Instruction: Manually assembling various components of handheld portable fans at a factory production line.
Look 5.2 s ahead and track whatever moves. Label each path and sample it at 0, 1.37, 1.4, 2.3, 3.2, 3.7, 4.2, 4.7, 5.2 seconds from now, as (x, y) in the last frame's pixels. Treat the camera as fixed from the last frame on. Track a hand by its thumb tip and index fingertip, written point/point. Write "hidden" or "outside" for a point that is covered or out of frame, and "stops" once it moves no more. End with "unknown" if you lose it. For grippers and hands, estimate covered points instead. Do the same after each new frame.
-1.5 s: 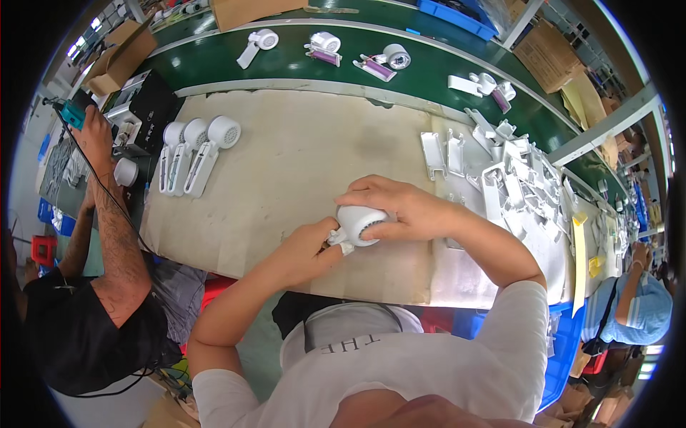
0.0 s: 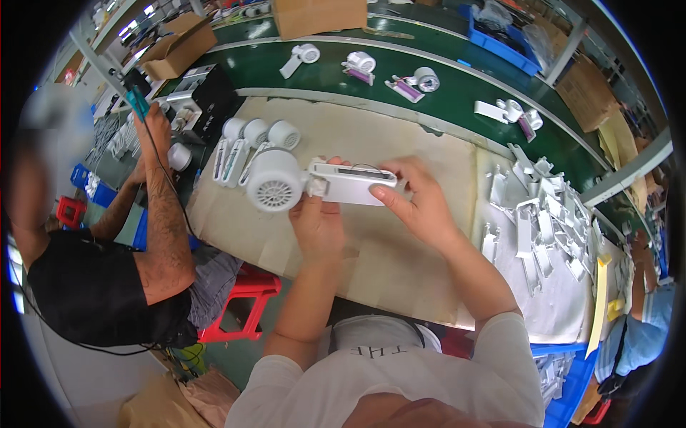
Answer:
white handheld fan with purple battery: (316, 183) (291, 150) (298, 150) (286, 153) stops
white handheld fan with teal battery: (299, 60) (292, 62) (297, 63) (369, 206) (365, 189) (335, 143) (313, 137) (334, 153) (356, 149)
white handheld fan with purple battery: (359, 67) (359, 67) (359, 67) (359, 67) (359, 67) (359, 67) (306, 62) (370, 123) (370, 123)
white handheld fan with purple battery: (414, 85) (414, 85) (414, 85) (414, 85) (414, 85) (368, 71) (356, 73) (478, 176) (455, 191)
left hand: (319, 185)/(317, 162) (303, 151)/(314, 141) (301, 147)/(317, 142) (368, 201)/(383, 205) (369, 216)/(362, 203) (349, 157)/(351, 156) (319, 142)/(327, 135) (333, 148)/(344, 144) (352, 146)/(360, 136)
right hand: (377, 189)/(394, 150) (297, 60)/(293, 51) (305, 58)/(301, 46) (407, 203)/(385, 141) (404, 193)/(372, 153) (328, 80)/(340, 61) (347, 89)/(356, 83) (423, 173)/(425, 150) (444, 209)/(441, 200)

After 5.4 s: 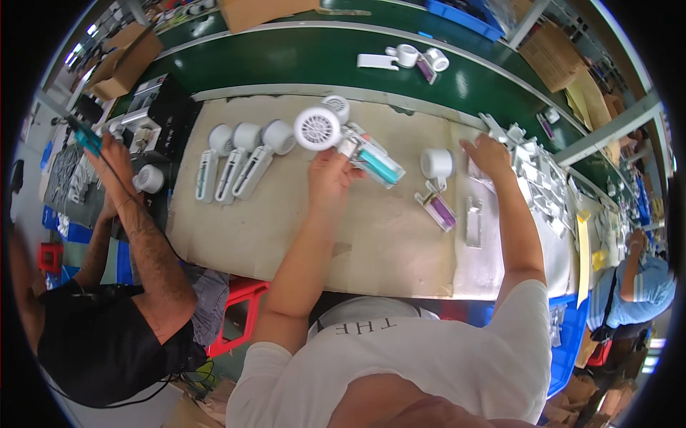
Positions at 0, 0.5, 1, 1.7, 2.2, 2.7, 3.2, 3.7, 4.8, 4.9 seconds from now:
white handheld fan with teal battery: (347, 146) (338, 144) (345, 156) (342, 157) (347, 158) (324, 149) (332, 149) (345, 156) (340, 161) (337, 162)
white plastic handle cover: hidden (485, 121) (387, 140) (394, 181) (392, 164) (433, 139) (423, 143) (423, 139) (414, 141) (411, 140)
left hand: (345, 146)/(350, 131) (331, 147)/(343, 131) (353, 168)/(346, 143) (359, 165)/(346, 138) (357, 165)/(343, 140) (312, 151)/(323, 133) (311, 153)/(327, 132) (327, 158)/(339, 136) (331, 161)/(342, 148) (332, 162)/(341, 147)
right hand: (464, 145)/(479, 143) (486, 126)/(488, 110) (374, 158)/(370, 122) (377, 179)/(376, 146) (377, 172)/(378, 142) (410, 160)/(409, 122) (404, 164)/(397, 127) (401, 149)/(400, 126) (397, 154)/(391, 135) (396, 152)/(390, 134)

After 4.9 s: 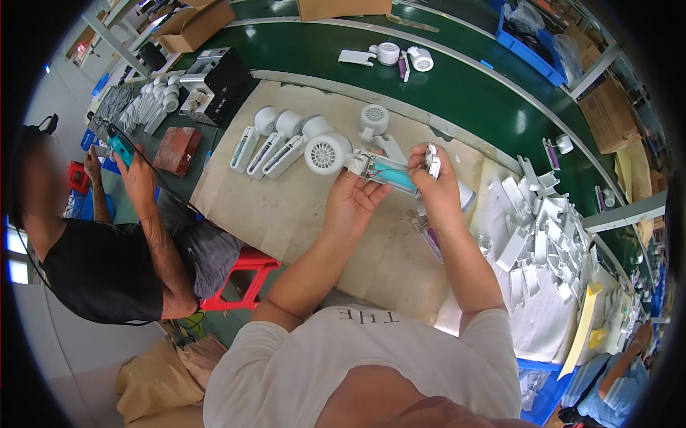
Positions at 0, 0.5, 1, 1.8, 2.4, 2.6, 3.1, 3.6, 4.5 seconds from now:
white handheld fan with teal battery: (358, 165) (351, 160) (343, 159) (353, 161) (349, 163) (334, 158) (339, 149) (301, 165) (247, 138)
white plastic handle cover: (432, 162) (405, 172) (378, 203) (386, 183) (368, 171) (374, 170) (367, 173) hidden hidden
left hand: (353, 163)/(366, 153) (348, 161)/(356, 148) (341, 161)/(346, 143) (359, 164)/(363, 149) (367, 172)/(360, 155) (338, 161)/(338, 138) (339, 149)/(343, 129) (347, 160)/(344, 133) (371, 193)/(376, 178)
right hand: (414, 169)/(413, 152) (403, 184)/(405, 139) (385, 204)/(373, 178) (390, 188)/(385, 147) (370, 181)/(367, 136) (394, 179)/(418, 141) (375, 193)/(388, 191) (348, 74)/(347, 67) (341, 65)/(343, 63)

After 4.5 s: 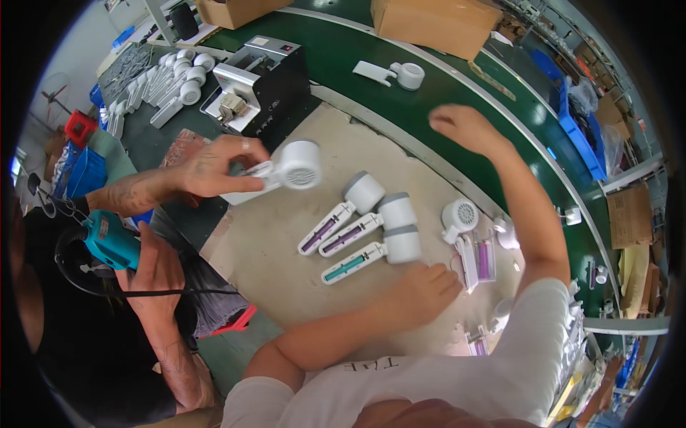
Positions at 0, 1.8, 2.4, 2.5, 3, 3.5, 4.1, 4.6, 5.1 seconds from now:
white handheld fan with purple battery: (390, 75) (469, 319) (449, 305) (447, 305) (458, 310) (463, 324) (448, 333) (439, 304) (462, 284)
left hand: (442, 301)/(452, 288) (380, 236)/(394, 190) (461, 290)/(472, 290) (463, 296)/(478, 301) (468, 311)/(473, 306) (460, 341)/(458, 326) (433, 348)/(434, 330) (450, 310)/(454, 301) (465, 293)/(471, 275)
right hand: (436, 124)/(435, 119) (503, 332)/(504, 318) (489, 360)/(486, 299) (502, 328)/(475, 291) (508, 338)/(497, 293) (512, 329)/(515, 332) (476, 355)/(482, 327) (529, 334)/(549, 330) (533, 334)/(555, 317)

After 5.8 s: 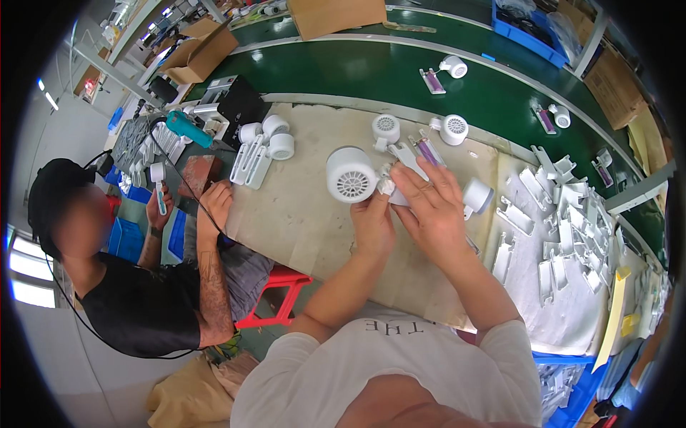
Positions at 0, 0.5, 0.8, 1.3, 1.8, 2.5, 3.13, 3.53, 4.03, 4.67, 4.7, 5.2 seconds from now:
white handheld fan with purple battery: (377, 182) (352, 178) (304, 155) (293, 157) stops
white handheld fan with purple battery: (442, 75) (442, 75) (442, 75) (416, 60) (333, 157) (403, 219) (416, 211) (428, 218) (450, 247) (428, 190) (422, 190) (406, 188)
white plastic handle cover: hidden hidden hidden hidden hidden hidden hidden hidden hidden (514, 197) (498, 202) (418, 202)
left hand: (382, 186)/(377, 169) (350, 184)/(352, 152) (304, 164)/(293, 152) (321, 160)/(313, 145) (366, 150)/(389, 147) (410, 204)/(414, 199) (415, 222)/(415, 210) (416, 233)/(414, 216) (411, 261)/(412, 254) (417, 195)/(426, 183) (414, 192)/(421, 178) (407, 191)/(398, 172)
right hand: (403, 206)/(400, 173) (404, 226)/(429, 213) (423, 105)/(431, 93) (413, 82)/(419, 77) (392, 207)/(383, 168) (477, 197)/(468, 173) (479, 209)/(464, 172) (467, 238)/(450, 200) (457, 255)/(451, 222) (500, 218)/(512, 182) (485, 220)/(498, 182) (420, 212)/(426, 169)

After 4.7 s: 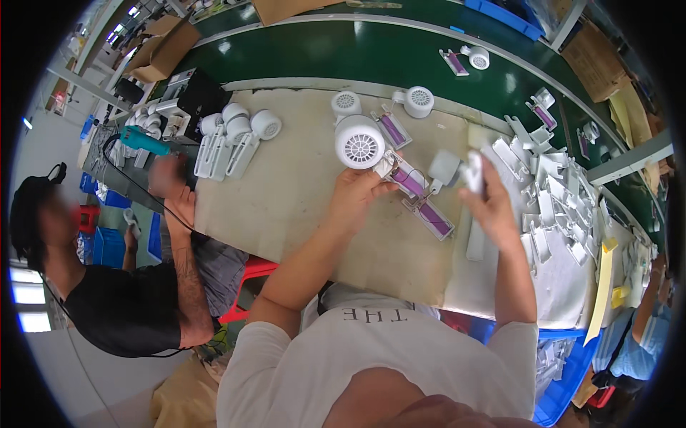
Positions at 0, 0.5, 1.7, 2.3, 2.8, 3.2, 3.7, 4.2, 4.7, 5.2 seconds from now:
white handheld fan with purple battery: (383, 163) (364, 161) (345, 149) (329, 166) (273, 134) (280, 134) (272, 140) stops
white handheld fan with purple battery: (464, 60) (464, 60) (464, 60) (464, 60) (464, 60) (413, 27) (317, 140) (371, 234) (376, 217) (413, 225)
white plastic handle cover: (473, 173) (384, 176) (371, 155) (373, 185) hidden hidden hidden hidden hidden hidden
left hand: (380, 167)/(388, 151) (372, 166)/(362, 147) (352, 149)/(345, 129) (331, 167)/(329, 137) (271, 148)/(258, 138) (294, 138)/(289, 128) (361, 128)/(397, 120) (383, 170)/(407, 177) (394, 207)/(396, 196) (390, 247)/(387, 227)
right hand: (460, 193)/(472, 152) (388, 187)/(389, 141) (378, 172)/(379, 134) (384, 207)/(408, 197) (422, 63)/(429, 67) (408, 50)/(419, 38) (384, 187)/(372, 160) (422, 228)/(422, 161) (459, 178)/(448, 162) (428, 241)/(409, 195)

